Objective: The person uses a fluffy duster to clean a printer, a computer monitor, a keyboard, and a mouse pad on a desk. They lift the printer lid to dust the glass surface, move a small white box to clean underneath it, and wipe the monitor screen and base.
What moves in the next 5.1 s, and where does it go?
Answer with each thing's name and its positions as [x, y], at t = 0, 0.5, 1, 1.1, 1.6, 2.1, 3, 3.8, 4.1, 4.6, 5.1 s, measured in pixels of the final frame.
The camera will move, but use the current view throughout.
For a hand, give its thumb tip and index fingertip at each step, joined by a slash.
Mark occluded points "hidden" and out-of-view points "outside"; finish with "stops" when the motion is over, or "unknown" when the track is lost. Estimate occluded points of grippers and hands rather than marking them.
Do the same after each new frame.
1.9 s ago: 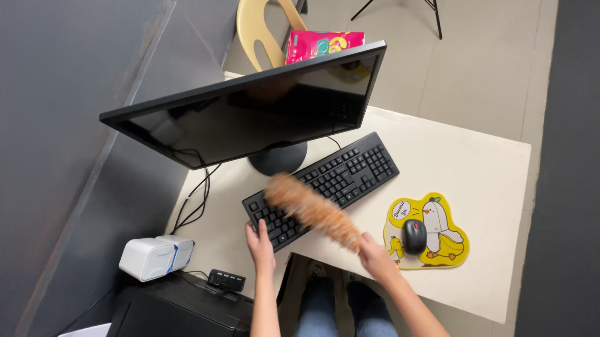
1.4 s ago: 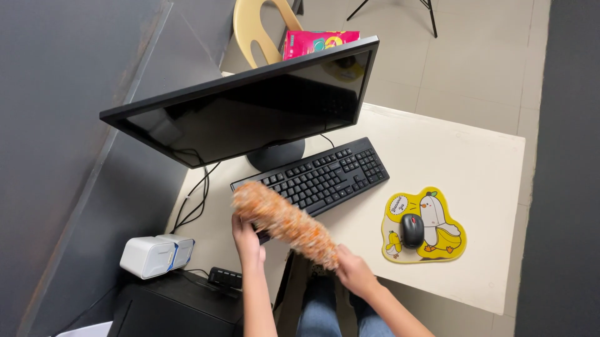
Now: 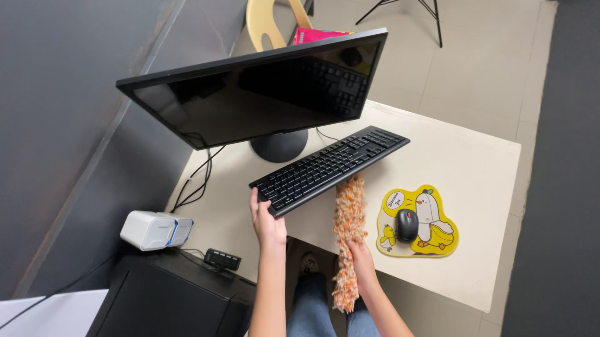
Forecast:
orange fluffy duster: [350, 234] [354, 199] [390, 167] [377, 169] [359, 189] [357, 180] [383, 200] [353, 237] [263, 228] [282, 188] [297, 198]
black keyboard: [328, 169] [339, 174] [336, 169] [321, 181] [318, 183] [316, 184] [313, 185] [327, 172] [313, 198] [292, 227] [297, 215]
left hand: [268, 201]/[255, 186] [280, 225]/[277, 200] [291, 217]/[284, 213] [282, 211]/[282, 213] [272, 207]/[278, 212] [268, 208]/[274, 213] [267, 211]/[271, 206] [281, 223]/[276, 203] [281, 254]/[278, 233] [271, 281]/[276, 263] [264, 264]/[272, 247]
right hand: [349, 241]/[346, 239] [332, 194]/[329, 193] [347, 210]/[346, 209] [345, 223]/[342, 224] [367, 219]/[365, 223] [363, 219]/[362, 223] [374, 219]/[378, 224] [357, 272]/[356, 274] [308, 263]/[307, 251] [299, 228]/[287, 229] [327, 250]/[327, 246]

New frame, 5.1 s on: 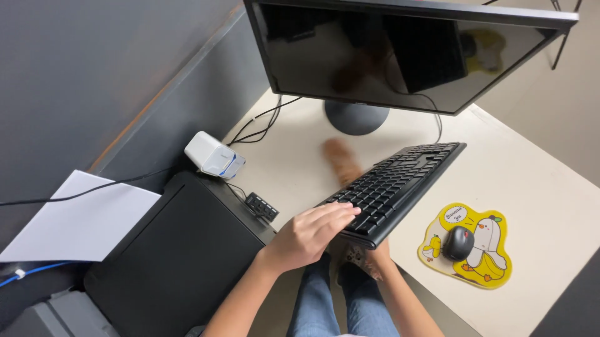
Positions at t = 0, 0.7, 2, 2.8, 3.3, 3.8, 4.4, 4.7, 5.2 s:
orange fluffy duster: [349, 171] [452, 169] [402, 199] [399, 191] [413, 156] [419, 166] [509, 218] [460, 230] [483, 224]
black keyboard: [392, 189] [377, 197] [324, 164] [323, 155] stops
black computer mouse: [457, 243] [457, 243] [457, 243] [457, 243] [457, 243] [457, 243] [458, 221] [448, 214] [433, 202]
left hand: [335, 226]/[352, 213] [340, 241]/[351, 233] [261, 162]/[249, 153] [373, 138]/[376, 138] [376, 124]/[375, 124] [381, 119]/[378, 109] [470, 241]/[461, 198] [443, 220]/[445, 204] [437, 202]/[447, 203]
right hand: [364, 231]/[364, 227] [438, 171]/[432, 171] [363, 187]/[360, 187] [356, 184]/[355, 185] [381, 176]/[387, 174] [388, 188]/[399, 183] [483, 248]/[496, 243] [475, 278]/[480, 271] [480, 270]/[489, 260]

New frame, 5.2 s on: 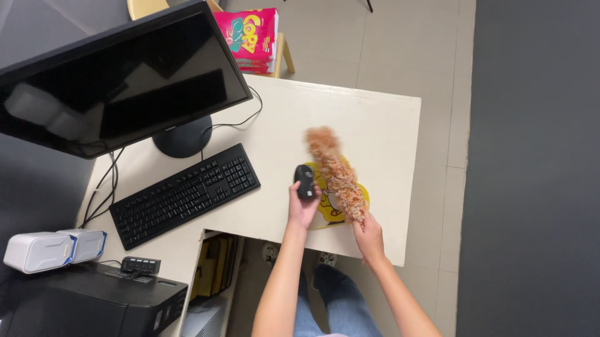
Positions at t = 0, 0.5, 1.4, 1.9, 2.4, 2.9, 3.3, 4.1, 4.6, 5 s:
orange fluffy duster: [339, 181] [357, 187] [405, 200] [393, 174] [378, 170] [291, 227] [289, 204] [400, 207] [373, 207] [377, 209]
black computer mouse: [305, 183] [286, 200] [303, 190] [315, 200] [303, 200] [228, 215] [236, 216] [284, 181] [280, 184] [293, 177]
yellow cartoon mouse pad: [331, 195] [331, 195] [325, 188] [321, 156] [312, 175] [238, 168] [243, 189] [319, 180] [299, 175] [314, 175]
left hand: [298, 182]/[310, 178] [290, 199]/[289, 196] [313, 198]/[301, 186] [307, 212]/[314, 187] [300, 217]/[300, 193] [240, 225]/[217, 195] [249, 228]/[232, 201] [291, 189]/[290, 176] [289, 191]/[276, 183] [303, 188]/[289, 178]
right hand: [356, 220]/[359, 208] [367, 228]/[369, 221] [394, 224]/[397, 226] [389, 215]/[392, 209] [369, 194]/[373, 194] [323, 250]/[322, 242] [305, 227]/[306, 220] [388, 237]/[398, 233] [368, 239]/[375, 233] [368, 239]/[377, 232]

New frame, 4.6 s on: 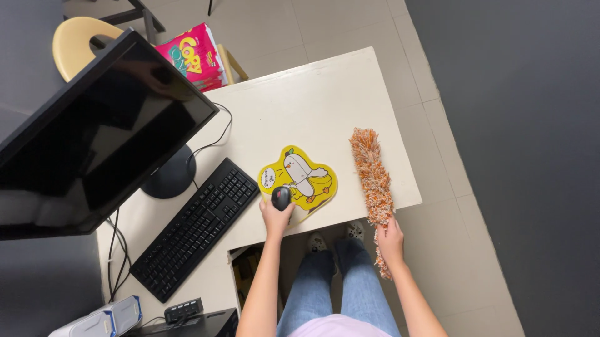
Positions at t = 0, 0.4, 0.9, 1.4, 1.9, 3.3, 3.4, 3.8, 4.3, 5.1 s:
orange fluffy duster: [375, 192] [379, 193] [349, 195] [354, 192] [390, 165] [332, 167] [333, 174] [327, 192] [322, 190] [304, 143]
black computer mouse: [281, 198] [292, 188] [311, 191] [298, 200] [350, 205] stops
yellow cartoon mouse pad: [297, 183] [311, 179] [304, 184] [345, 195] stops
left hand: [292, 202]/[276, 199] [304, 194]/[287, 190] [321, 200]/[298, 188] [316, 207]/[292, 191] [346, 200]/[336, 196] [342, 179]/[331, 184] [342, 176]/[331, 184] [348, 170]/[339, 183] [346, 171]/[338, 180] [314, 148]/[309, 157]
right hand: [380, 223]/[385, 216] [380, 223]/[387, 214] [373, 228]/[376, 217] [390, 219]/[394, 217] [393, 195]/[401, 177] [365, 140]/[360, 139] [363, 149]/[352, 149] [354, 158]/[342, 159] [342, 157]/[333, 158] [324, 115]/[316, 117]

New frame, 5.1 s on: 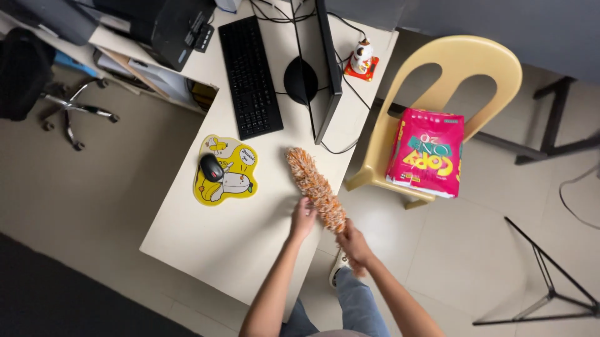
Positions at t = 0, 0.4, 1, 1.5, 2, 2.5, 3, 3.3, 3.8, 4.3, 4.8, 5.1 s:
orange fluffy duster: [322, 198] [413, 186] [419, 146] [384, 103] outside outside outside [300, 6] outside [306, 13] [309, 1] [324, 95]
left hand: [315, 208]/[310, 199] [353, 199]/[349, 192] [363, 163]/[342, 147] [362, 113]/[319, 93] [392, 82]/[353, 68] [396, 64]/[364, 48] [389, 36]/[365, 27] [326, 34]/[307, 25] [317, 33]/[315, 27] [316, 40]/[317, 36] [322, 54]/[318, 36] [331, 107]/[336, 103]
right hand: [339, 235]/[343, 227] [412, 213]/[415, 216] [436, 200]/[434, 186] [462, 118]/[448, 113] outside outside outside [383, 40]/[361, 19] [343, 56]/[332, 17] [328, 53]/[317, 17] [324, 43]/[320, 11] [332, 35]/[330, 7]

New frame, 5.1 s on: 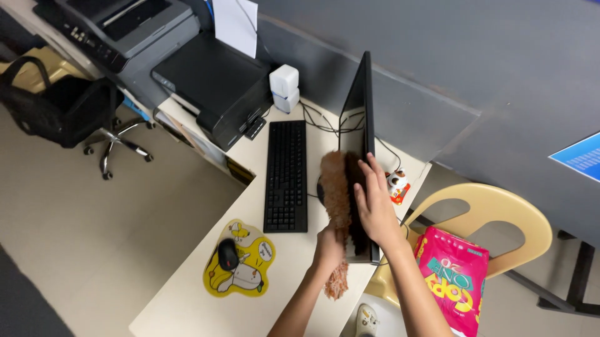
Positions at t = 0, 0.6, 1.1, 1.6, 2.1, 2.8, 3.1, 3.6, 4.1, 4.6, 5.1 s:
orange fluffy duster: [336, 213] [334, 266] [361, 188] [383, 185] [391, 163] [361, 180] [344, 151] [346, 171] [359, 212] [356, 168] [358, 197]
left hand: [339, 228]/[344, 224] [338, 277]/[334, 274] [365, 250]/[368, 228] [401, 241]/[386, 212] [380, 238]/[373, 201] [360, 219]/[346, 201] [348, 222]/[333, 208] [336, 220]/[320, 206] [341, 213]/[325, 199] [358, 215]/[339, 198] [367, 217]/[346, 195]
right hand: [356, 187]/[360, 163] [375, 190]/[383, 169] [390, 289]/[404, 249] [384, 242]/[386, 221] [392, 198]/[390, 178] [387, 212]/[374, 226] [357, 188]/[352, 167] [347, 194]/[344, 179] [361, 239]/[361, 215] [354, 195]/[359, 175] [351, 228]/[361, 204]

